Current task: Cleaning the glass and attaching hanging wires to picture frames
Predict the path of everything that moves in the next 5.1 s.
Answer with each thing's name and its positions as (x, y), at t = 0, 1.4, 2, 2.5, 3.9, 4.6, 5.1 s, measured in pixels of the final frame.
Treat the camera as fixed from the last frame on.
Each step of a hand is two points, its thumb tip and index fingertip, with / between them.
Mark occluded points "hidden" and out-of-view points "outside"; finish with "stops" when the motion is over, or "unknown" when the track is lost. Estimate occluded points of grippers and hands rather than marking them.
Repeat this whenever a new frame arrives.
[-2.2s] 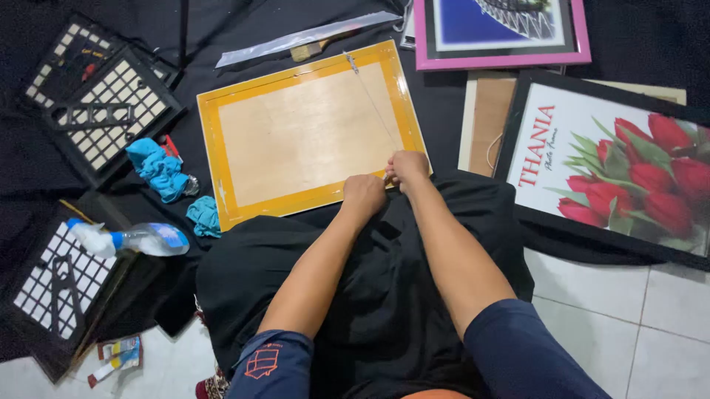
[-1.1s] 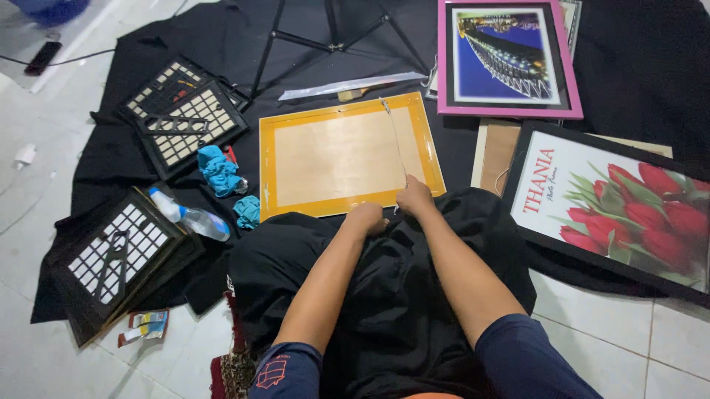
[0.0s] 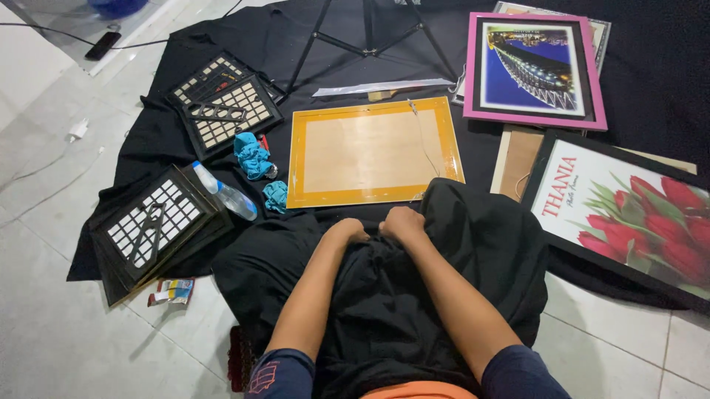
maroon and gold picture frame: (375, 153) (375, 153) (384, 157) (380, 162) (376, 164) (380, 164) (392, 161)
left hand: (371, 238)/(357, 232) (341, 169)/(335, 167) (329, 153)/(305, 153) (318, 148)/(302, 158) (306, 143)/(299, 156) (302, 146)/(299, 157) (313, 149)/(307, 161)
right hand: (379, 223)/(396, 222) (410, 158)/(420, 166) (453, 139)/(473, 134) (442, 137)/(472, 135) (462, 142)/(468, 141) stops

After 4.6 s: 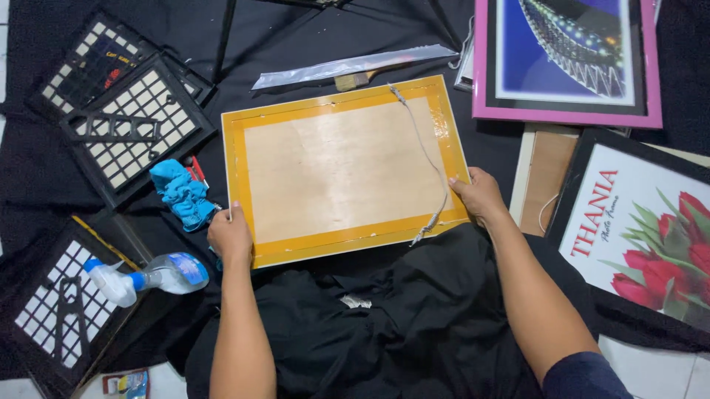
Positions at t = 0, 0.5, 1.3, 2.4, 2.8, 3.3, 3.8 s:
maroon and gold picture frame: (346, 171) (352, 166) (348, 168) (344, 169) (337, 158) (340, 166) (341, 149)
left hand: (235, 204)/(235, 213) (251, 201)/(248, 212) (241, 197)/(246, 211) (238, 200)/(242, 216) (234, 194)/(236, 208) (239, 197)/(238, 215) (255, 202)/(236, 186)
right hand: (455, 180)/(461, 173) (457, 176)/(463, 170) (459, 173)/(464, 170) (456, 172)/(463, 173) (450, 171)/(460, 168) (446, 175)/(460, 175) (447, 181)/(481, 164)

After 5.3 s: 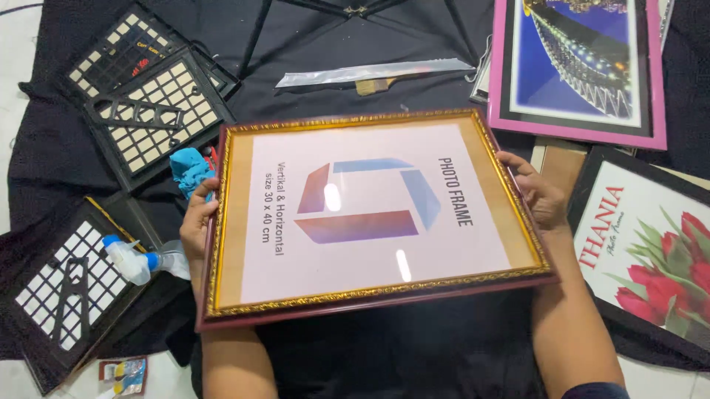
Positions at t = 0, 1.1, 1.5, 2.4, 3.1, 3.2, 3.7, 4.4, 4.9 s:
maroon and gold picture frame: (366, 211) (362, 185) (368, 199) (369, 177) (368, 172) (353, 175) stops
clear spray bottle with blue nozzle: (153, 262) (153, 262) (153, 262) (153, 262) (153, 262) (153, 262) (153, 262) (153, 262) (157, 247)
left hand: (213, 203)/(214, 179) (240, 208)/(239, 196) (247, 210)/(249, 212) (259, 202)/(244, 186) (258, 191)/(241, 193) (234, 193)/(212, 202) (234, 209)/(228, 211) (169, 199)/(99, 210) (167, 224)/(148, 240)
right hand: (518, 180)/(503, 153) (481, 154)/(479, 144) (477, 164)/(475, 159) (472, 168)/(483, 158) (471, 157)/(492, 141) (471, 154)/(483, 137) (359, 259)/(356, 251) (371, 253)/(374, 252) (372, 259)/(374, 255)

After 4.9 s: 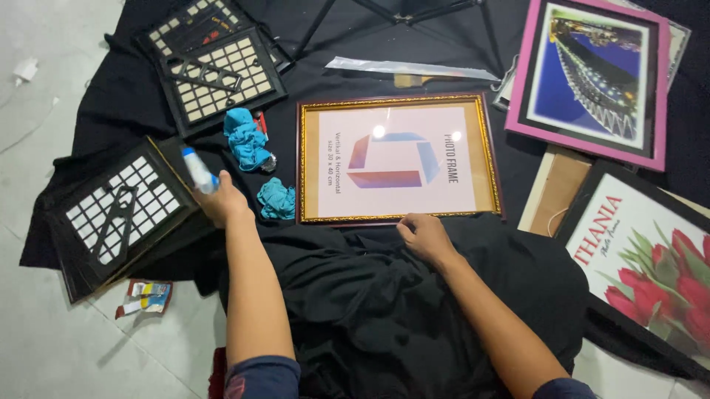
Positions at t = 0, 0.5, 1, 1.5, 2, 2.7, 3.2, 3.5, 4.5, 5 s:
clear spray bottle with blue nozzle: (213, 186) (301, 188) (313, 184) (289, 176) (211, 165) (221, 183) stops
small turquoise cloth: (276, 199) (276, 199) (276, 199) (276, 199) (276, 199) (274, 182) (301, 174) (267, 181) (294, 177) (426, 180)
left hand: (224, 171)/(202, 182) (309, 154)/(297, 145) (335, 179)/(322, 180) (314, 162)/(306, 159) (226, 142)/(204, 147) (287, 188)/(271, 179) (317, 177)/(315, 186) (260, 168)/(263, 174) (292, 151)/(306, 150) (341, 152)/(335, 145)
right hand: (400, 228)/(401, 227) (402, 226)/(403, 225) (403, 227)/(404, 226) (401, 225)/(404, 226) (404, 225)/(404, 225) (401, 226)/(402, 224) (399, 221)/(401, 220) (402, 226)/(404, 224) (367, 220)/(373, 207) (416, 183)/(425, 182)

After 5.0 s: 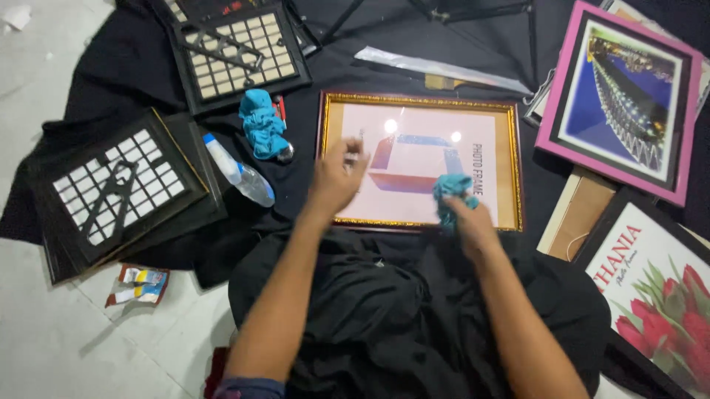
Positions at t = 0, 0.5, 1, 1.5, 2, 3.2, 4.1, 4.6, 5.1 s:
small turquoise cloth: (454, 196) (450, 176) (362, 185) (455, 192) (373, 193) (452, 164) (364, 154) (488, 130) (392, 123)
left hand: (368, 156)/(361, 147) (344, 197)/(328, 181) (335, 200)/(325, 188) (336, 196)/(319, 180) (327, 199)/(320, 178) (338, 181)/(311, 160) (337, 171)/(310, 159) (339, 173)/(312, 158) (334, 183)/(309, 161)
right hand: (434, 196)/(441, 196) (434, 205)/(440, 188) (370, 216)/(366, 207) (456, 213)/(469, 203) (361, 211)/(355, 207) (470, 184)/(471, 178) (361, 181)/(362, 167) (480, 139)/(493, 136) (393, 149)/(390, 148)

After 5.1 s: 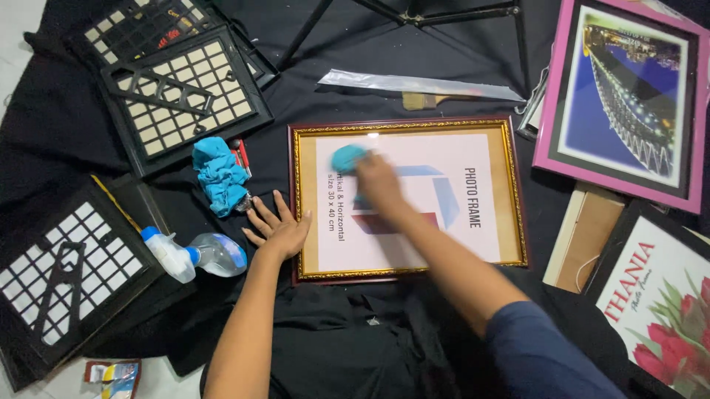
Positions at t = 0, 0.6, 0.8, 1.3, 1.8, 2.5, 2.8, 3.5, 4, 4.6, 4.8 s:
small turquoise cloth: (349, 161) (409, 141) (341, 143) (334, 237) (447, 227) (331, 243) (439, 215) (322, 235) (478, 187) (325, 202) (450, 158)
right hand: (362, 170)/(358, 169) (396, 144)/(402, 131) (326, 151)/(327, 139) (321, 274)/(321, 273) (473, 236)/(477, 235) (354, 254)/(349, 250) (462, 229)/(460, 226) (318, 264)/(312, 256) (493, 209)/(496, 197) (348, 227)/(345, 225) (459, 187)/(463, 182)

